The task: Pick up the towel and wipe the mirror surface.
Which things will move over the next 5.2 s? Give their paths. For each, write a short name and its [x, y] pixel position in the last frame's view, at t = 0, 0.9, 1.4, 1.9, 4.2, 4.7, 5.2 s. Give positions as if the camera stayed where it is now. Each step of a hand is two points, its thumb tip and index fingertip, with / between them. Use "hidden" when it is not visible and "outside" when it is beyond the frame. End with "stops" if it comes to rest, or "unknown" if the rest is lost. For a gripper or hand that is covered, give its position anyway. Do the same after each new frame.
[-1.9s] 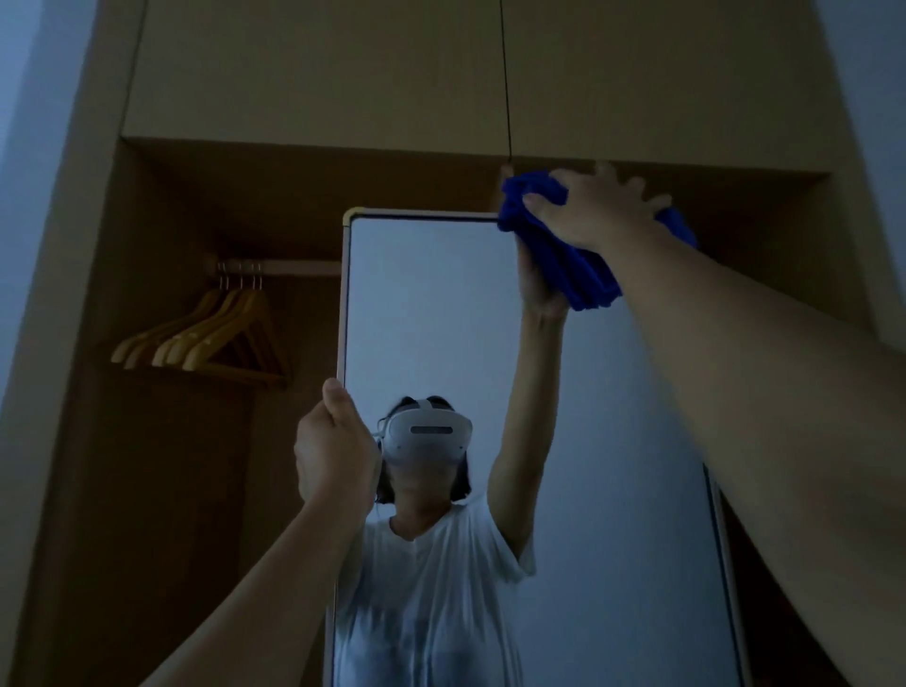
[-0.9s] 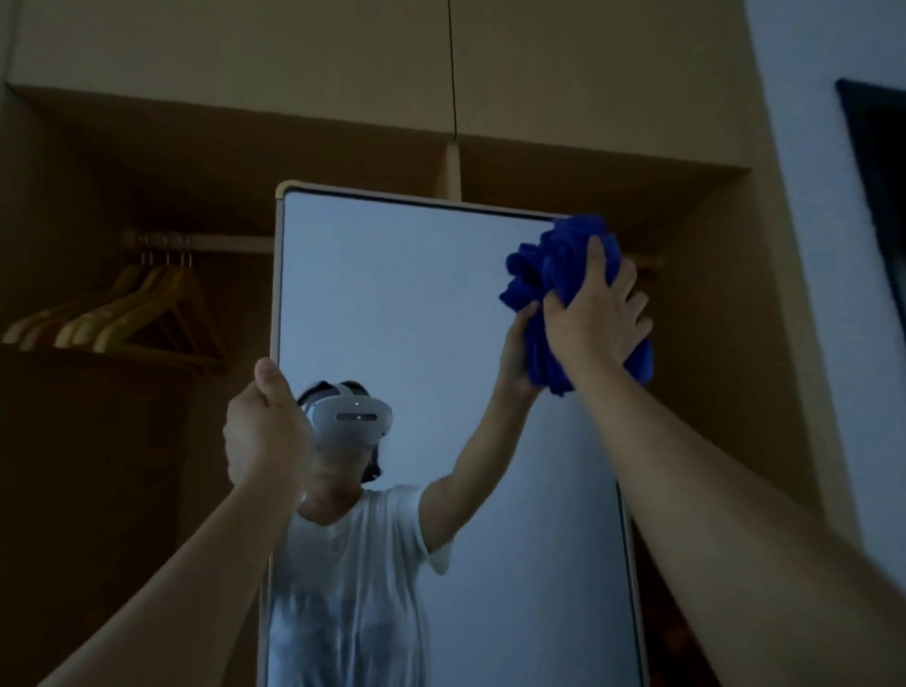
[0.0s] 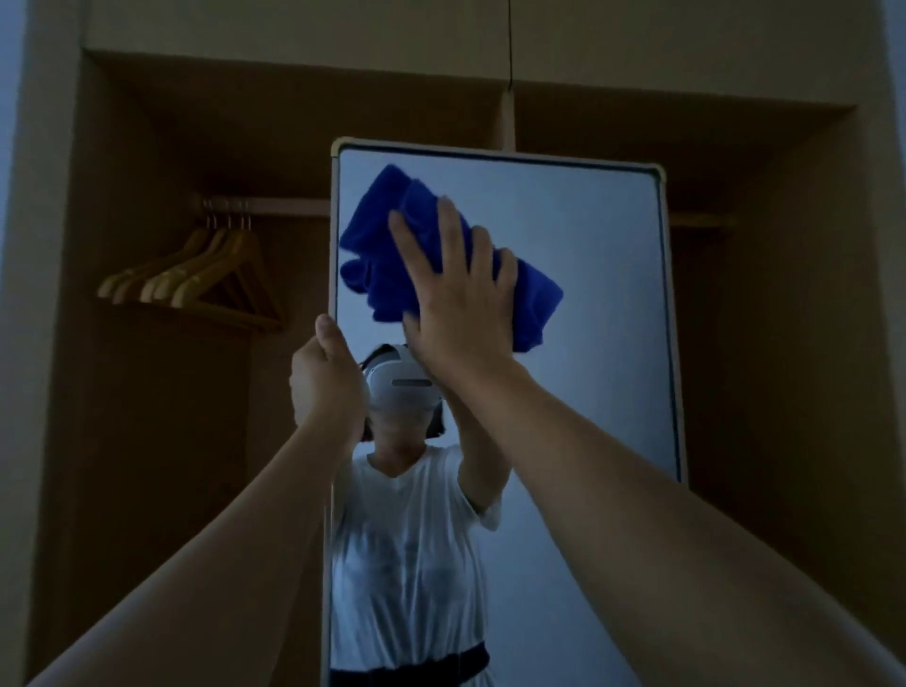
blue towel: [442, 263] [402, 314] [403, 448] [417, 473] [637, 425] [642, 516] [633, 548]
left hand: [316, 312]/[345, 358] [327, 465]/[356, 504] [345, 480]/[363, 472] [349, 491]/[368, 483] unknown
right hand: [406, 302]/[408, 218] [378, 349]/[361, 277] [381, 475]/[357, 417] [400, 516]/[376, 449] [613, 403]/[641, 390] [616, 498]/[641, 480] [608, 539]/[669, 511]

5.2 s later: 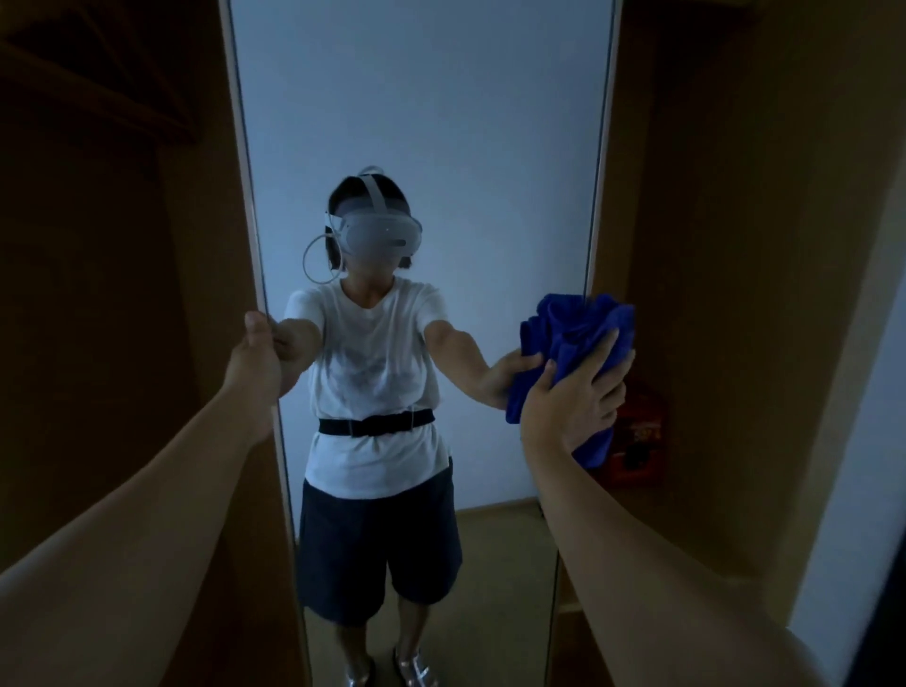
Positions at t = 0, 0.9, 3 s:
blue towel: [575, 368] [362, 349] [391, 656]
left hand: [251, 310]/[288, 335] [260, 434]/[290, 449] [305, 645]/[331, 642]
right hand: [551, 360]/[617, 333] [335, 374]/[314, 318] [374, 676]/[349, 658]

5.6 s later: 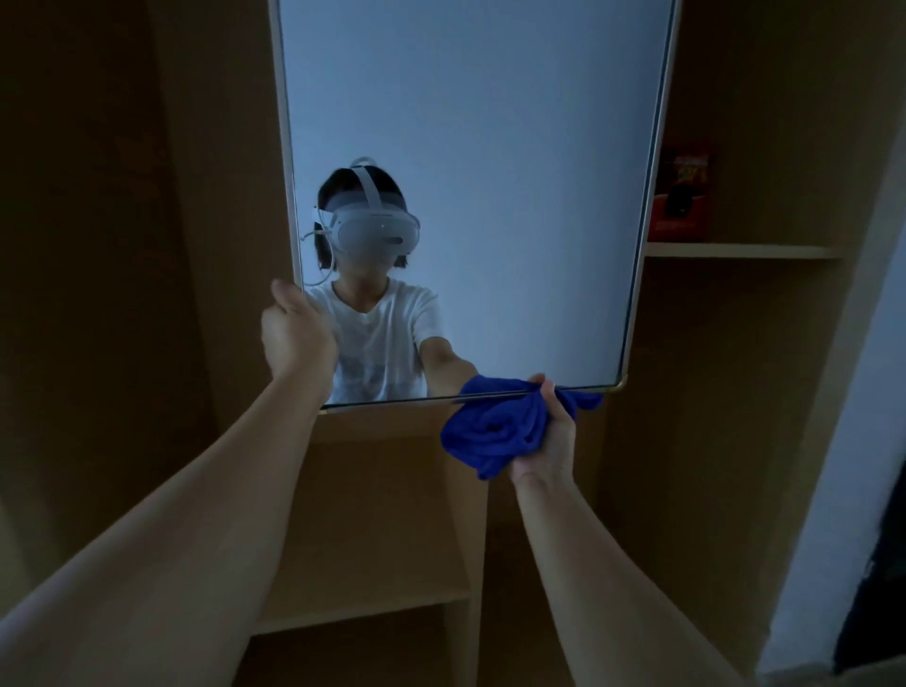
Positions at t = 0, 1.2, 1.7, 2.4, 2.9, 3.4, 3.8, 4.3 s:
blue towel: [510, 425] [410, 444] [340, 439] [403, 443] [545, 471] [636, 362] [637, 416] [630, 409]
right hand: [541, 382]/[533, 381] [426, 402]/[438, 416] [321, 397]/[311, 391] [415, 390]/[409, 395] [555, 446]/[562, 438] [604, 360]/[668, 345] [595, 423]/[623, 388] [579, 428]/[609, 390]

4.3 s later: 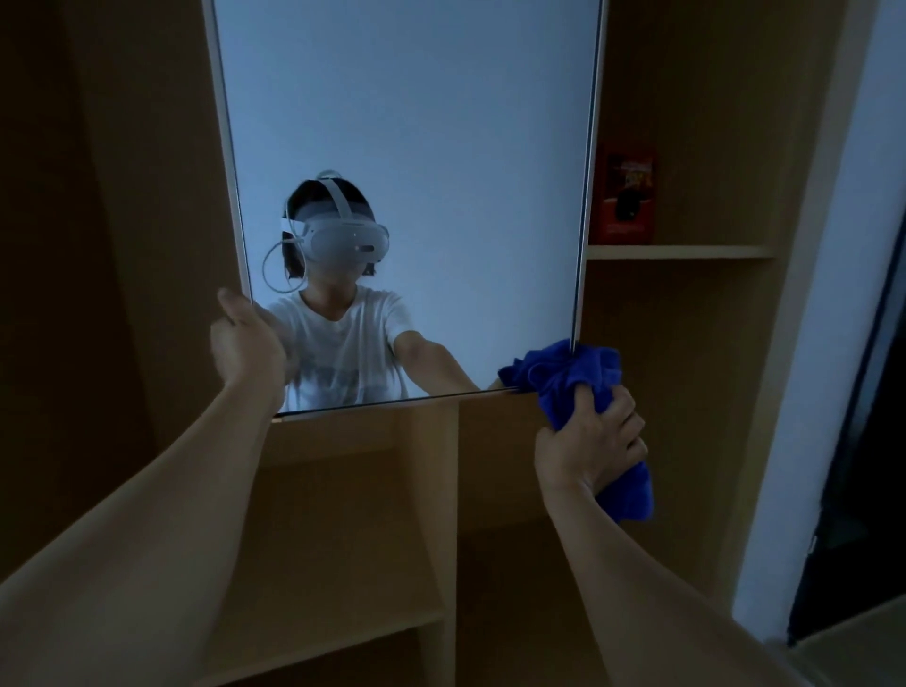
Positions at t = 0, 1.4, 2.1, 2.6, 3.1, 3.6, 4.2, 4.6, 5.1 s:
blue towel: [595, 411] [481, 411] [355, 299] [346, 405] [415, 377] [399, 404] [474, 398] [549, 401] [595, 333]
left hand: [219, 290]/[257, 311] [243, 278]/[272, 323] [240, 281]/[288, 326] [240, 281]/[267, 320] [233, 290]/[270, 328] [230, 287]/[256, 318] [231, 285]/[270, 326] [232, 291]/[260, 321] [230, 288]/[271, 330]
right hand: [546, 434]/[573, 393] [442, 405]/[449, 375] [313, 307]/[324, 252] [315, 465]/[281, 401] [383, 424]/[363, 357] [365, 449]/[341, 399] [436, 439]/[427, 389] [511, 434]/[516, 384] [555, 350]/[566, 293]

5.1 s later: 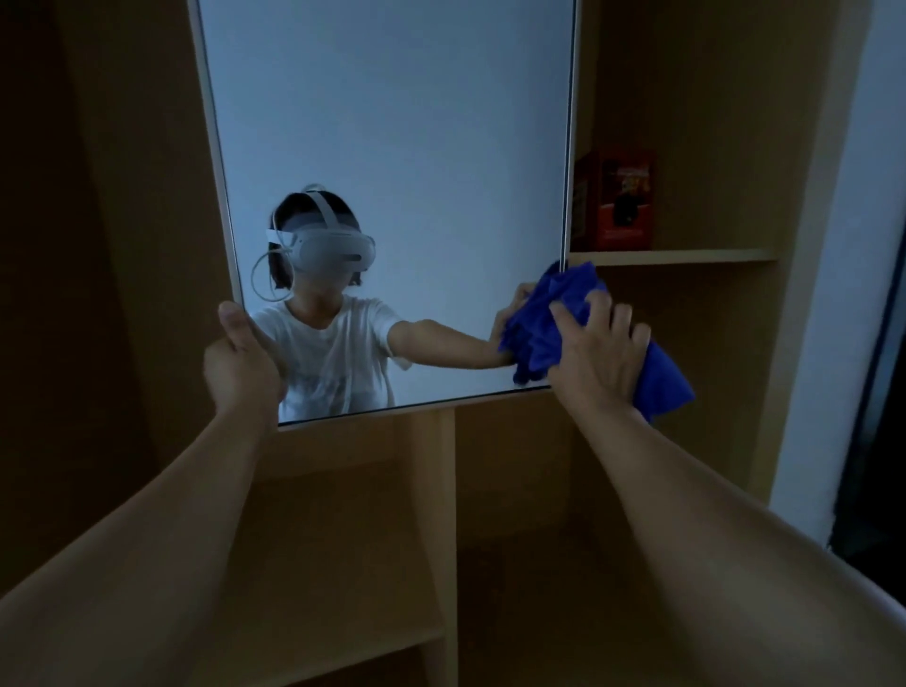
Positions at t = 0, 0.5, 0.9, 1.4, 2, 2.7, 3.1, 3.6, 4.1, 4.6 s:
blue towel: [592, 341] [537, 294] [476, 292] [400, 166] [354, 358] [336, 273] [358, 401] [398, 400] [466, 389] [479, 358]
left hand: [219, 304]/[262, 345] [218, 303]/[268, 348] [218, 303]/[270, 349] [223, 302]/[267, 352] [228, 321]/[269, 334] [250, 335]/[281, 345] [239, 322]/[273, 347] [228, 314]/[279, 355] [225, 314]/[267, 356] [223, 314]/[268, 354]
right hand: [552, 360]/[561, 301] [502, 307]/[528, 238] [425, 305]/[460, 235] [316, 191]/[359, 103] [317, 412]/[275, 359] [279, 312]/[263, 247] [340, 449]/[277, 408] [373, 428]/[322, 408] [453, 415]/[403, 394] [451, 390]/[416, 351]

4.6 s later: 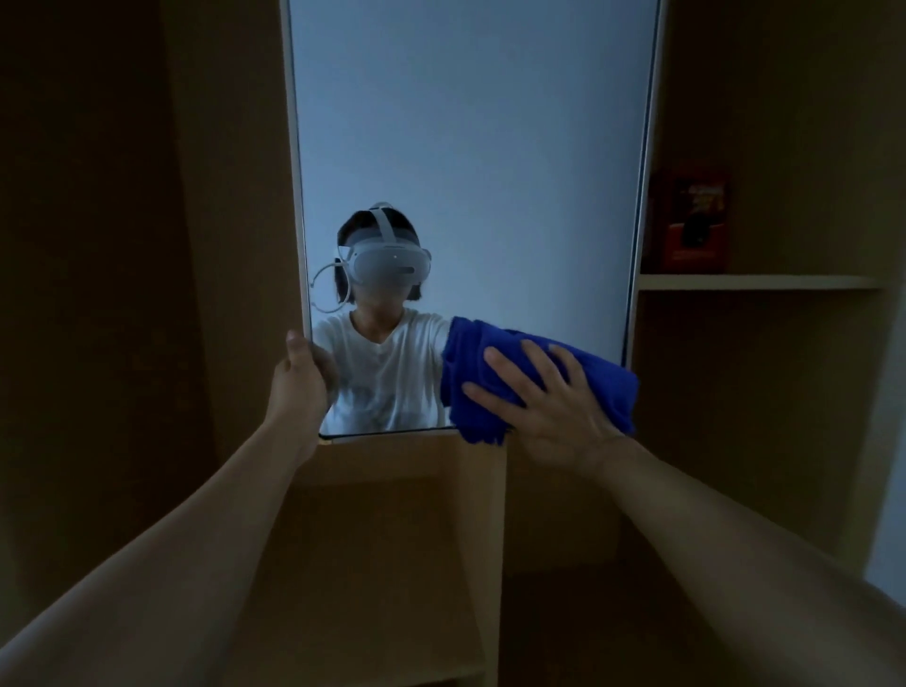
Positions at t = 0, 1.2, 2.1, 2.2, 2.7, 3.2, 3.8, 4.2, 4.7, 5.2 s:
blue towel: [538, 382] [537, 337] [504, 233] [502, 197] outside outside outside outside outside outside
left hand: [290, 326]/[329, 367] [286, 328]/[320, 360] [294, 330]/[330, 353] [290, 275]/[328, 287] outside outside outside outside outside outside
right hand: [505, 414]/[473, 371] [531, 318]/[546, 276] [444, 249]/[463, 183] [441, 205]/[466, 144] outside outside outside outside outside outside

